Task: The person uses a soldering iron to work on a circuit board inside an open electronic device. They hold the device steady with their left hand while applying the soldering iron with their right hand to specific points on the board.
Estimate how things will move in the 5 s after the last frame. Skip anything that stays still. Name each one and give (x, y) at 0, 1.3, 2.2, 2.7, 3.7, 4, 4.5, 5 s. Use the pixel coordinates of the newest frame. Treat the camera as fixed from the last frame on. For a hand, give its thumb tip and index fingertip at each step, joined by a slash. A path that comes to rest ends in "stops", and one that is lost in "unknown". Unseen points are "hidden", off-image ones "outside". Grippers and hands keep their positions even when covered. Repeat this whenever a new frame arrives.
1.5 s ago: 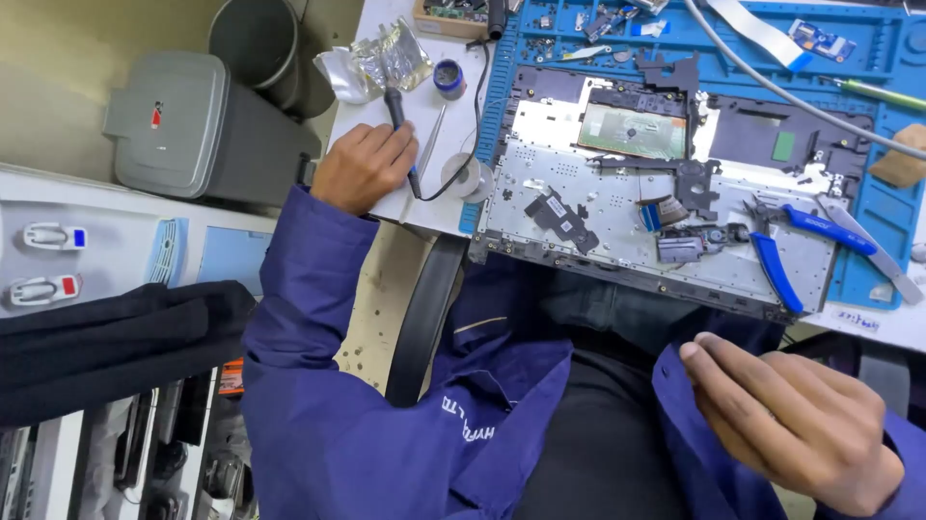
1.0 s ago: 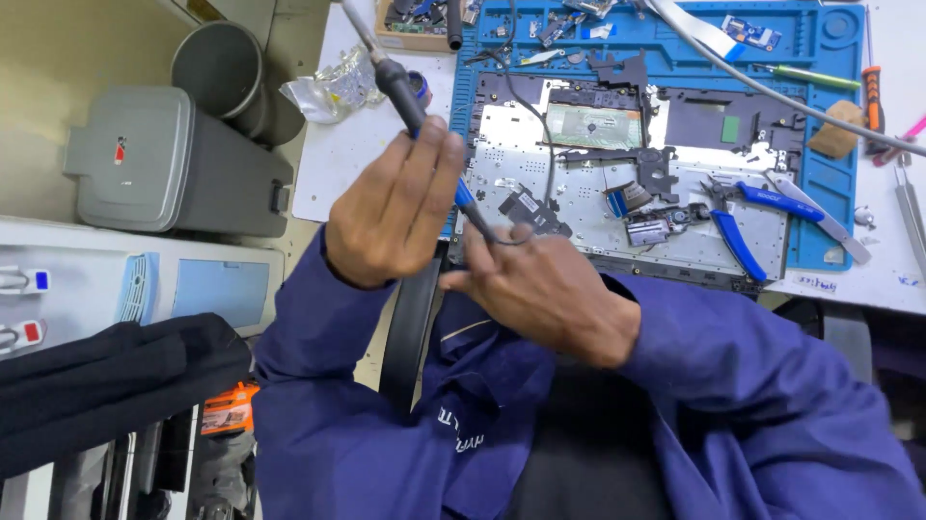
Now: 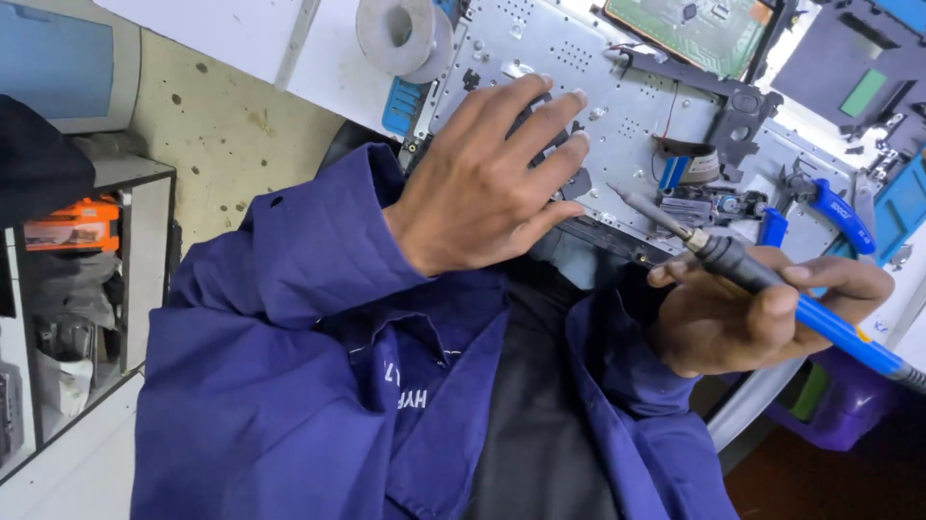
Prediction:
blue and black soldering iron: (758, 277) (780, 285) (778, 285) (749, 261) (667, 184) stops
black plastic piece with white label: (547, 150) (530, 131) (526, 134) (529, 58) (523, 45) stops
left hand: (582, 210)/(579, 140) (552, 179)/(558, 193) (531, 135)/(566, 144) (541, 65)/(554, 75) (539, 76)/(546, 82) (539, 73)/(549, 75) stops
right hand: (780, 301)/(849, 273) (766, 284)/(806, 281) (774, 288)/(803, 287) (733, 260)/(761, 257) (648, 163)/(672, 172) (648, 159)/(672, 167) (644, 156)/(668, 166) (641, 162)/(665, 168)

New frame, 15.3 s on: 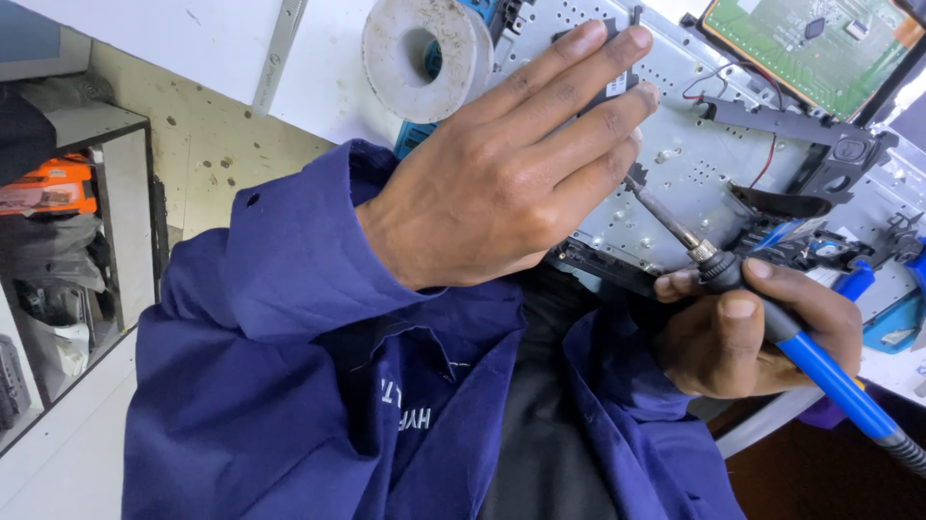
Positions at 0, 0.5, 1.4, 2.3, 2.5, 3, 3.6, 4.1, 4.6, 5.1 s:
blue and black soldering iron: (762, 308) (759, 307) (758, 304) (758, 303) (760, 303) (784, 320) (769, 298) (765, 303) (769, 309) (768, 313)
right hand: (746, 288)/(756, 276) (745, 287)/(753, 273) (740, 284)/(754, 270) (743, 287)/(757, 272) (744, 286)/(757, 272) (759, 335)/(795, 294) (751, 287)/(765, 268) (742, 291)/(760, 274) (747, 299)/(765, 286) (752, 304)/(765, 291)

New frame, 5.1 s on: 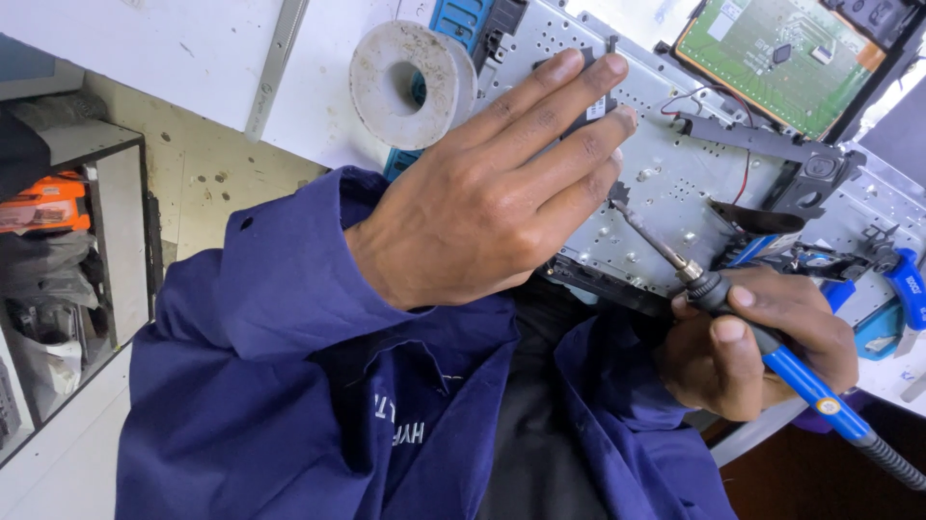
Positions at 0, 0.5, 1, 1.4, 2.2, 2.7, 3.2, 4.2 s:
blue and black soldering iron: (747, 325) (747, 325) (747, 323) (745, 324) (749, 326) (766, 336) (763, 320) (750, 332)
black plastic piece with white label: (584, 121) (583, 122) (585, 123) (585, 123) (583, 125) (584, 124) (603, 117) (594, 116)
left hand: (603, 166)/(612, 156) (599, 168)/(612, 155) (604, 170)/(612, 158) (606, 173)/(610, 157) (599, 170)/(609, 159) (602, 169)/(611, 157) (624, 170)/(631, 157) (618, 174)/(625, 153)
right hand: (731, 316)/(743, 303) (728, 314)/(737, 303) (727, 312)/(737, 298) (725, 313)/(734, 302) (728, 314)/(748, 302) (781, 332)/(779, 314) (752, 302)/(759, 298) (728, 355)/(748, 304)

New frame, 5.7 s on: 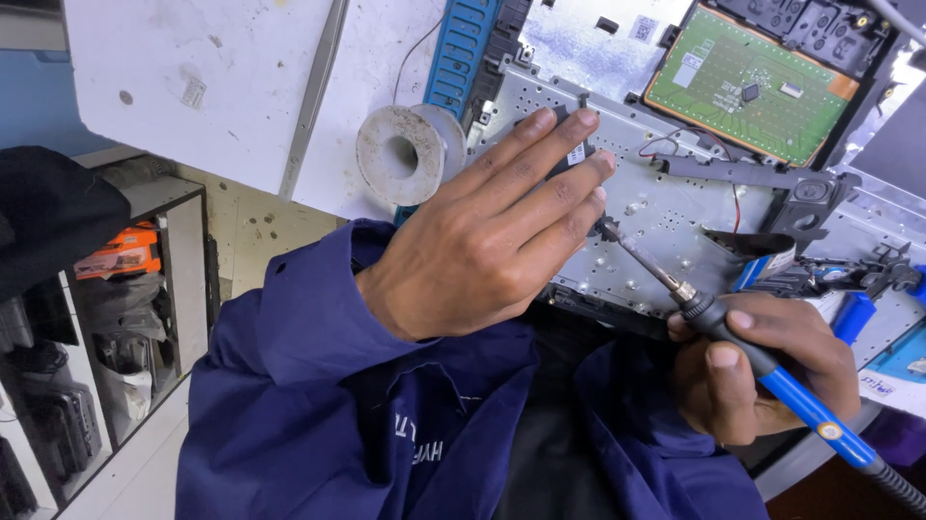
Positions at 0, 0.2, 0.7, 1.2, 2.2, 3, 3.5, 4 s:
blue and black soldering iron: (742, 347) (740, 349) (765, 348) (745, 350) stops
right hand: (723, 338)/(735, 316) (719, 341)/(730, 323) (740, 363)/(774, 318) (730, 328)/(743, 326) (734, 328)/(746, 326) (730, 327)/(743, 324) (730, 327)/(744, 319) (727, 336)/(748, 321)

